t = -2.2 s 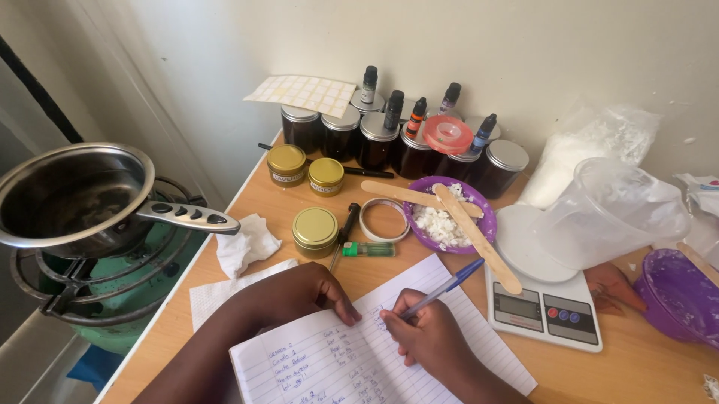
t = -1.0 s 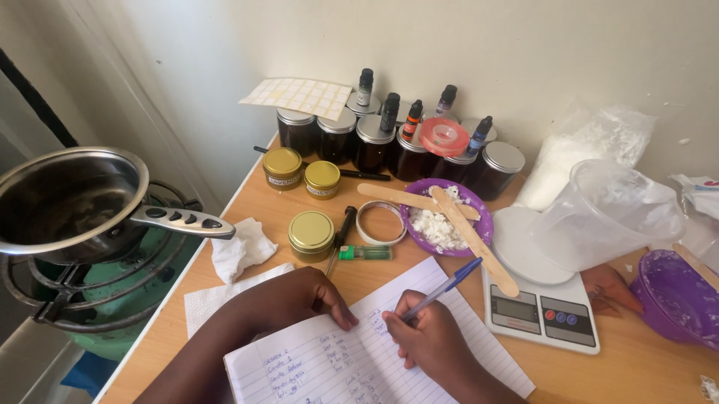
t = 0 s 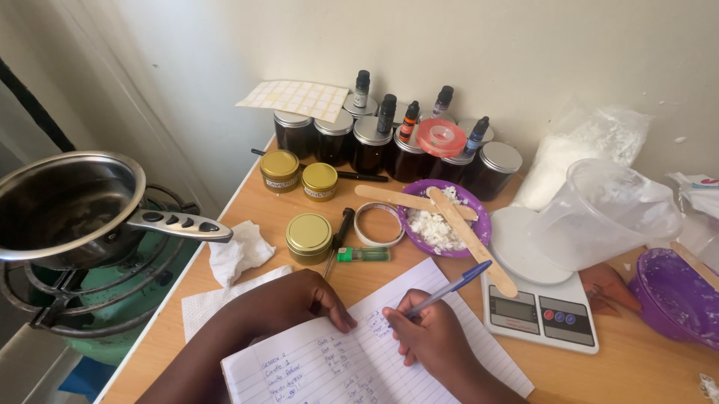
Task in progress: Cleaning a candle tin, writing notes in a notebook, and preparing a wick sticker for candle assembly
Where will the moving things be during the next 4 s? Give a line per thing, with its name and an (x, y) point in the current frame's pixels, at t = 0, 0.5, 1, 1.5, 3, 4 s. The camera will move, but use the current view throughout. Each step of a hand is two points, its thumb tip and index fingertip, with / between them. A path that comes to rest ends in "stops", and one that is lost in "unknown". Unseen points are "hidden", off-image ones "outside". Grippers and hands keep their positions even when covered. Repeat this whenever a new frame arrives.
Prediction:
blue ballpoint pen: (440, 293) (442, 289) (441, 291) (447, 289) (453, 285) (430, 393)
right hand: (385, 310)/(399, 327) (389, 307)/(403, 326) (389, 308)/(402, 328) (394, 306)/(409, 324) (397, 301)/(411, 321) (381, 356)/(435, 364)

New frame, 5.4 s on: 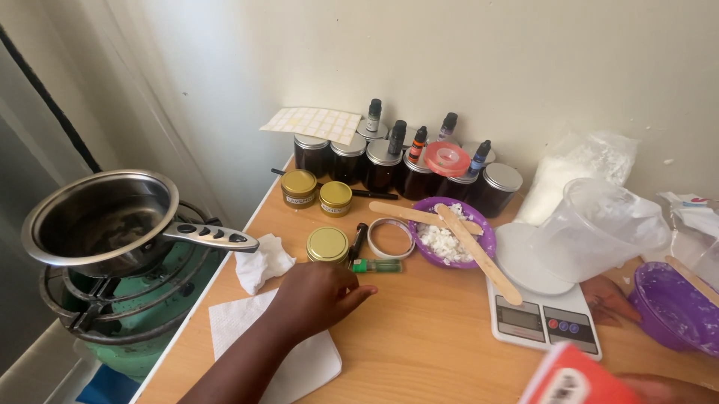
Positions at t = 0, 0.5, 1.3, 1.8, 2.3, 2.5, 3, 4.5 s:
lined notebook with red cover: (579, 384) (599, 371) (637, 348) stops
roll of white tape: (391, 238) (391, 238) (391, 238) (391, 238) (391, 238) (391, 238) (392, 250) (383, 296)
green lighter: (376, 266) (376, 266) (376, 266) (376, 266) (376, 266) (376, 266) (379, 278) (391, 263)
left hand: (372, 287)/(344, 301) (364, 284)/(347, 294) (359, 266)/(330, 289) (346, 264)/(317, 218) (371, 290)/(352, 228) (371, 290)/(355, 234) (356, 262)/(354, 235) (373, 270)/(377, 267)

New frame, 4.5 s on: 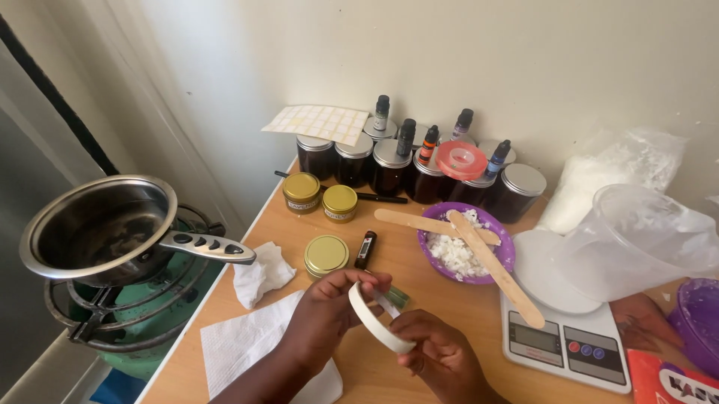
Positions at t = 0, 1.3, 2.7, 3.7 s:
roll of white tape: (380, 316) (408, 324) (423, 332) (416, 341)
left hand: (371, 287)/(375, 283) (408, 338)/(403, 355) (402, 367)/(410, 359) (409, 382)/(411, 376)
right hand: (402, 356)/(396, 340) (421, 336)/(415, 304) (434, 312)/(429, 289) (428, 318)/(423, 299)

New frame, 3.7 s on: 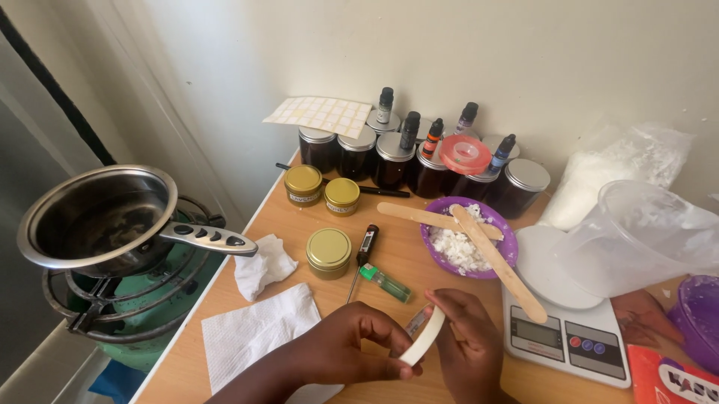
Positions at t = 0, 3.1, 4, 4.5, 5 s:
roll of white tape: (421, 334) (402, 337) (395, 338) stops
left hand: (414, 375)/(415, 370) (393, 372)/(392, 398) (388, 347)/(390, 370) (387, 342)/(395, 364) (383, 341)/(392, 365)

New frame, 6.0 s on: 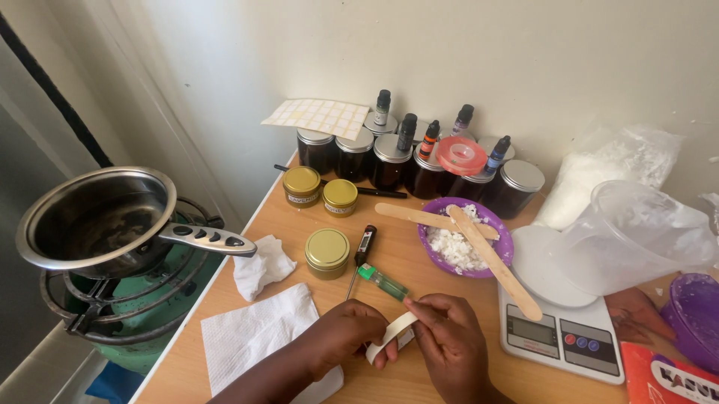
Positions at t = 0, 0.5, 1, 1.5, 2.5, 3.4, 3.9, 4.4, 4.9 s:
roll of white tape: (393, 334) (393, 335) (394, 334) (397, 332) (402, 320) (405, 320) (411, 327) stops
left hand: (382, 336)/(395, 360) (381, 339)/(394, 361) (386, 342)/(386, 364) (386, 344)/(388, 361) (386, 336)/(390, 357) (390, 340)/(399, 354) (399, 351)/(415, 361) (406, 346)/(419, 356) (405, 338)/(417, 354)
right hand: (418, 317)/(408, 298) (418, 318)/(408, 298) (416, 318)/(405, 300) (417, 316)/(408, 298) (422, 312)/(412, 289) (422, 308)/(414, 291) stops

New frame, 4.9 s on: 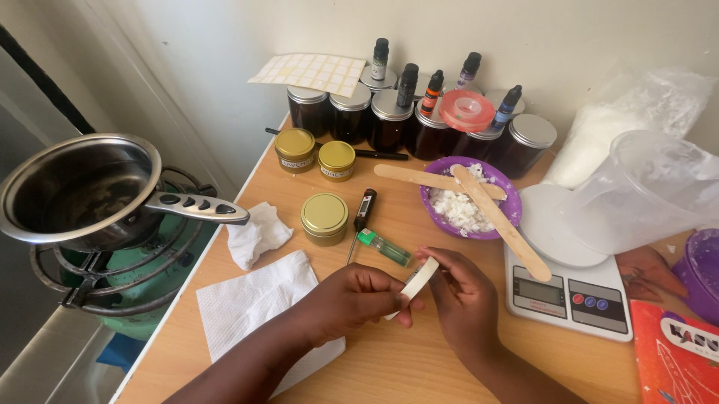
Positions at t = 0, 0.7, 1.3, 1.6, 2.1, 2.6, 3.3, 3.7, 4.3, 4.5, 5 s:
roll of white tape: (415, 285) (409, 287) (406, 285) (406, 285) (405, 286) (401, 289) (400, 290) (403, 284) stops
left hand: (407, 298)/(420, 314) (392, 301)/(398, 324) (388, 304)/(392, 326) (390, 306)/(390, 326) (387, 301)/(393, 322) (386, 294)/(406, 316) (387, 292)/(400, 317) (391, 302)/(393, 320) (389, 300)/(394, 317) (390, 303)/(385, 320) (390, 305)/(388, 322)

